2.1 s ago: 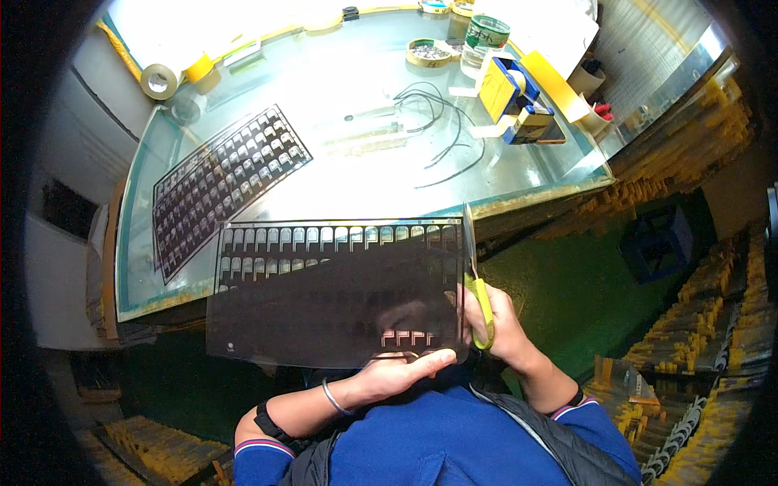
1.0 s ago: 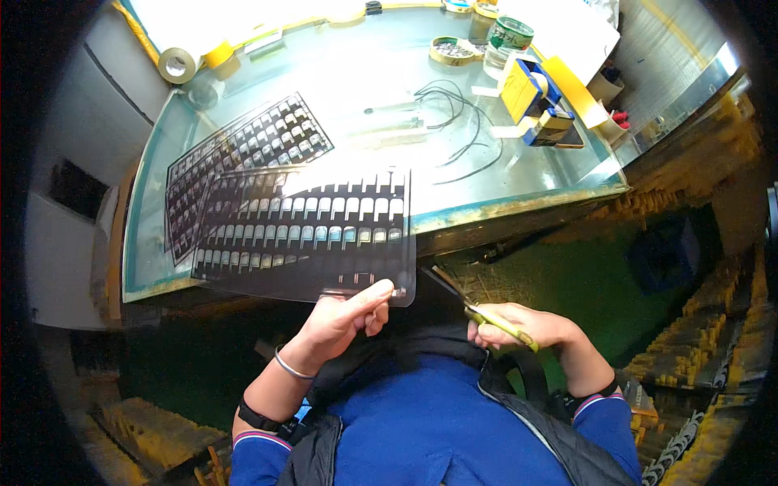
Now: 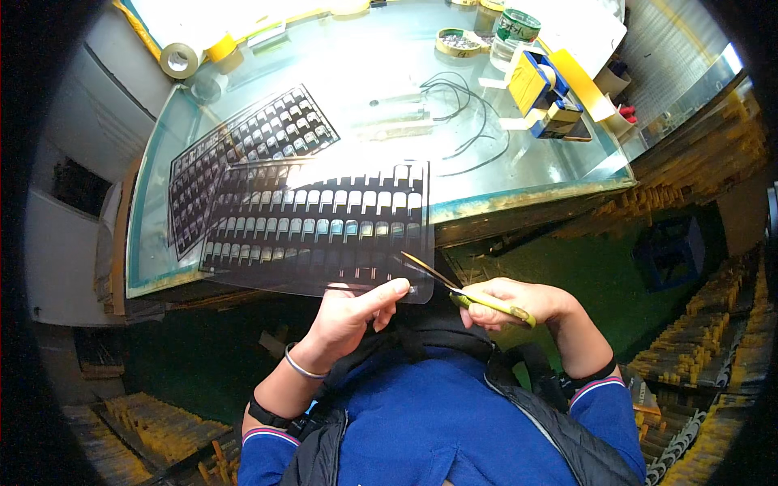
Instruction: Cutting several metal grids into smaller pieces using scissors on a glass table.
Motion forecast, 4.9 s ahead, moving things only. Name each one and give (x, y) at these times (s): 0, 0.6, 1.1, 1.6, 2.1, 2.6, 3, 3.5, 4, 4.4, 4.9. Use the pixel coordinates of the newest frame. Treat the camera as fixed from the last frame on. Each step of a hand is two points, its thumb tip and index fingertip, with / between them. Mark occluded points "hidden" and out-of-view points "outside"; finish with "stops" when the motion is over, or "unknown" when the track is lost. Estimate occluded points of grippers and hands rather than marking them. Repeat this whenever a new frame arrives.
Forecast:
scissors with yellow-green handles: (463, 293) (464, 292) (465, 291) (460, 286) (461, 283) (469, 287) (471, 291) (475, 289) (478, 287) (479, 285) (484, 274)
black patterned grid sheet: (316, 231) (311, 237) (314, 238) (314, 240) (323, 243) (337, 252) (340, 254) (345, 263) (349, 270) (352, 272) (359, 276)
left hand: (401, 287)/(399, 294) (407, 285)/(402, 292) (410, 285)/(406, 294) (418, 268)/(417, 288) (434, 264)/(444, 282) (450, 285)/(457, 302) (453, 288)/(457, 307) (458, 302)/(462, 320) (464, 316)/(467, 333) (468, 319)/(466, 337) (474, 332)/(474, 347)
right hand: (463, 314)/(476, 326) (461, 311)/(475, 327) (461, 313)/(478, 329) (443, 304)/(460, 325) (443, 298)/(455, 318) (452, 302)/(451, 309) (454, 303)/(451, 312) (455, 302)/(456, 306) (454, 307)/(454, 298) (454, 312)/(455, 298) (462, 295)/(456, 280)

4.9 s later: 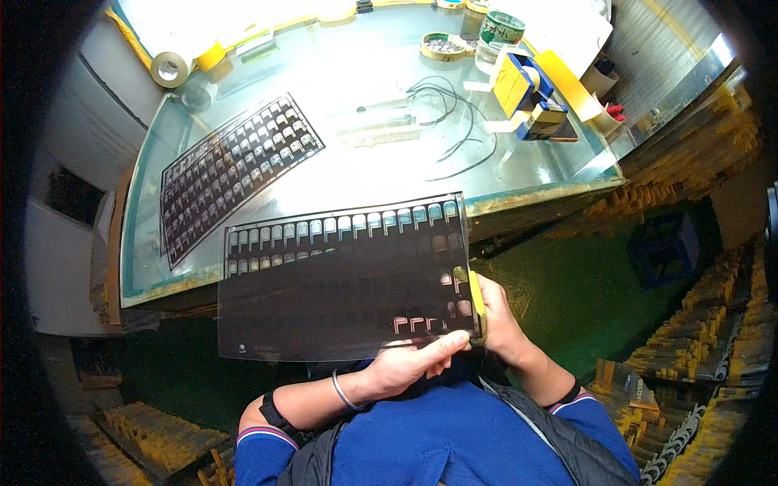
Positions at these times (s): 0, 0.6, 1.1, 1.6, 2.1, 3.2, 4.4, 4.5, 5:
scissors with yellow-green handles: (472, 278) (480, 254) (490, 249) (592, 220) (519, 231) (461, 289) (456, 297) (458, 302) (453, 310)
black patterned grid sheet: (346, 283) (375, 276) (379, 280) (384, 244) (282, 265) (330, 235) (319, 239) (318, 237) (318, 244)
left hand: (462, 335)/(463, 351) (482, 335)/(491, 353) (484, 342)/(487, 365) (427, 334)/(429, 344) (199, 299)/(198, 288) (427, 237)/(438, 244) (428, 261)/(425, 269) (426, 265)/(422, 274) (417, 267)/(423, 274)
right hand: (450, 300)/(444, 285) (434, 290)/(425, 282) (476, 257)/(453, 260) (528, 228)/(538, 229) (482, 248)/(484, 249) (456, 298)/(423, 306) (447, 309)/(433, 320) (443, 321)/(442, 330) (435, 327)/(446, 343)

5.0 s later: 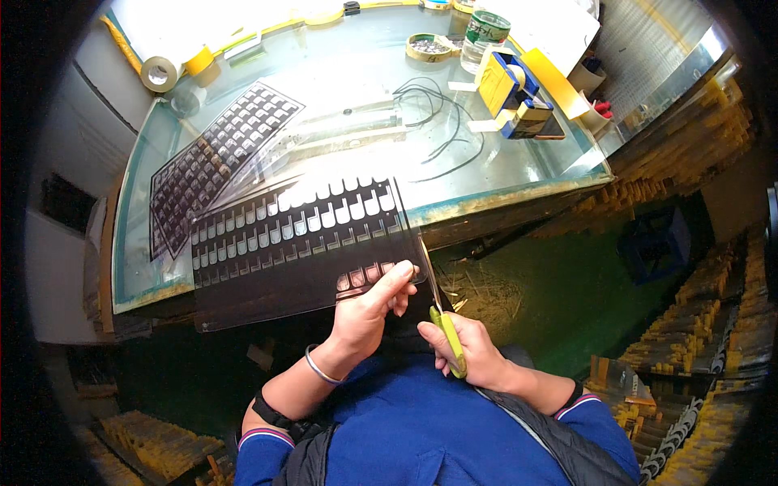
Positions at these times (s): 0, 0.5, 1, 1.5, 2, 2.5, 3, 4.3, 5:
scissors with yellow-green handles: (441, 311) (446, 303) (450, 300) (459, 293) (472, 282) (498, 281) (508, 281) (458, 313) (444, 304)
black patterned grid sheet: (304, 247) (310, 252) (316, 264) (329, 276) (339, 285) (324, 277) (311, 258) (295, 240) (298, 246)
left hand: (404, 269)/(410, 275) (418, 286)/(418, 304) (429, 303)/(424, 327) (443, 323)/(435, 348) (453, 345)/(436, 367) (422, 359)/(402, 378) (406, 360)/(378, 377) (381, 277)/(384, 293) (397, 293)/(384, 311)
right hand: (423, 328)/(435, 345) (426, 321)/(436, 337) (434, 320)/(432, 326) (441, 314)/(439, 320) (459, 294)/(449, 307) (485, 297)/(503, 321) (497, 301)/(519, 318) (461, 336)/(461, 343) (444, 324)/(460, 336)

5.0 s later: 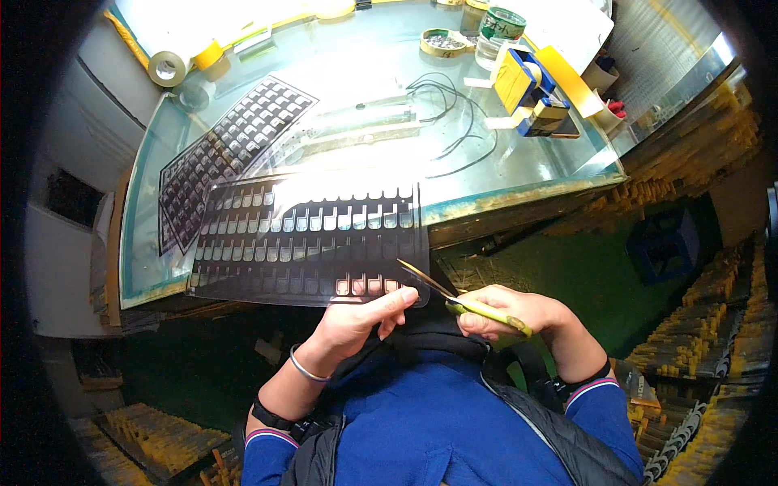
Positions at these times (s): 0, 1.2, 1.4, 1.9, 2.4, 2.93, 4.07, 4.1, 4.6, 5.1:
scissors with yellow-green handles: (458, 301) (451, 297) (452, 296) (462, 298) (463, 295) (467, 291) (471, 249) (471, 253) (575, 219) (441, 274)
black patterned grid sheet: (311, 242) (316, 250) (316, 251) (328, 261) (333, 266) (340, 277) (376, 266) (378, 267) (385, 182) (348, 161)
left hand: (411, 291)/(398, 308) (431, 273)/(434, 289) (429, 274)/(433, 292) (446, 296)/(444, 316) (452, 303)/(448, 324) (460, 318)/(460, 339) (493, 327)/(495, 352) (495, 329)/(495, 353) (443, 328)/(439, 343) (297, 239)/(287, 218)
right hand: (459, 322)/(473, 334) (435, 311)/(448, 332) (438, 312)/(449, 329) (444, 317)/(446, 319) (444, 316)/(445, 317) (447, 317)/(447, 312) (437, 282)/(432, 266) (440, 281)/(434, 266) (538, 225)/(537, 228) (422, 305)/(425, 299)

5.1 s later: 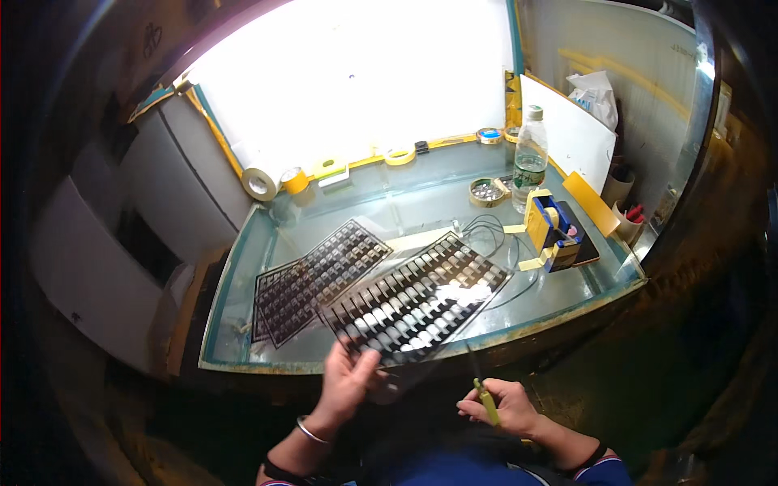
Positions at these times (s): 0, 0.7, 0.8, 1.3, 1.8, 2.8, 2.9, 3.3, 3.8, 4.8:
scissors with yellow-green handles: (480, 385) (523, 366) (512, 369) (508, 373) (502, 375) (485, 395) (486, 392) (490, 386) (493, 392) (491, 405)
black patterned grid sheet: (416, 300) (404, 196) stops
black patterned grid sheet: (321, 279) (329, 278) (327, 280) (309, 285) (286, 255) (389, 358) (389, 357) (394, 362) (389, 359) (389, 348)
left hand: (375, 353)/(369, 337) (346, 314)/(344, 279) (336, 324)/(340, 295) (318, 303)/(304, 308) (275, 300)/(277, 287) (462, 355)/(475, 373) (464, 357)/(475, 376) (479, 366)/(481, 372) (479, 370)/(481, 381) (467, 371)/(471, 376)
right hand: (463, 406)/(466, 403) (499, 382)/(502, 385) (488, 385)/(492, 388) (486, 391)/(489, 393) (481, 391)/(485, 394) (473, 404)/(457, 401) (472, 400)/(457, 397) (475, 392)/(463, 386) (477, 402)/(466, 407) (475, 416)/(481, 431)

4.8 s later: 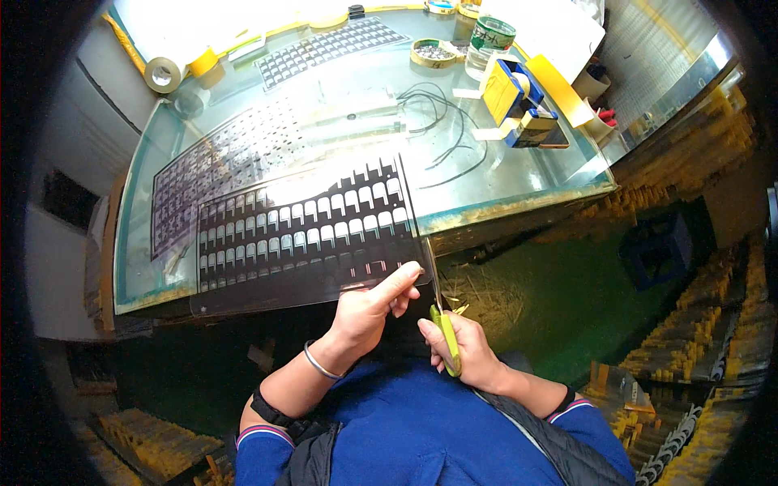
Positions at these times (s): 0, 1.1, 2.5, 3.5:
scissors with yellow-green handles: (441, 310) (451, 295) (458, 293) (478, 272)
black patterned grid sheet: (308, 239) (318, 246) (329, 258) (343, 270)
left hand: (410, 267)/(415, 274) (424, 291)/(426, 299) (438, 310)/(439, 322) (451, 340)/(442, 356)
right hand: (423, 325)/(431, 343) (431, 313)/(430, 322) (443, 317)/(438, 318) (462, 287)/(453, 291)

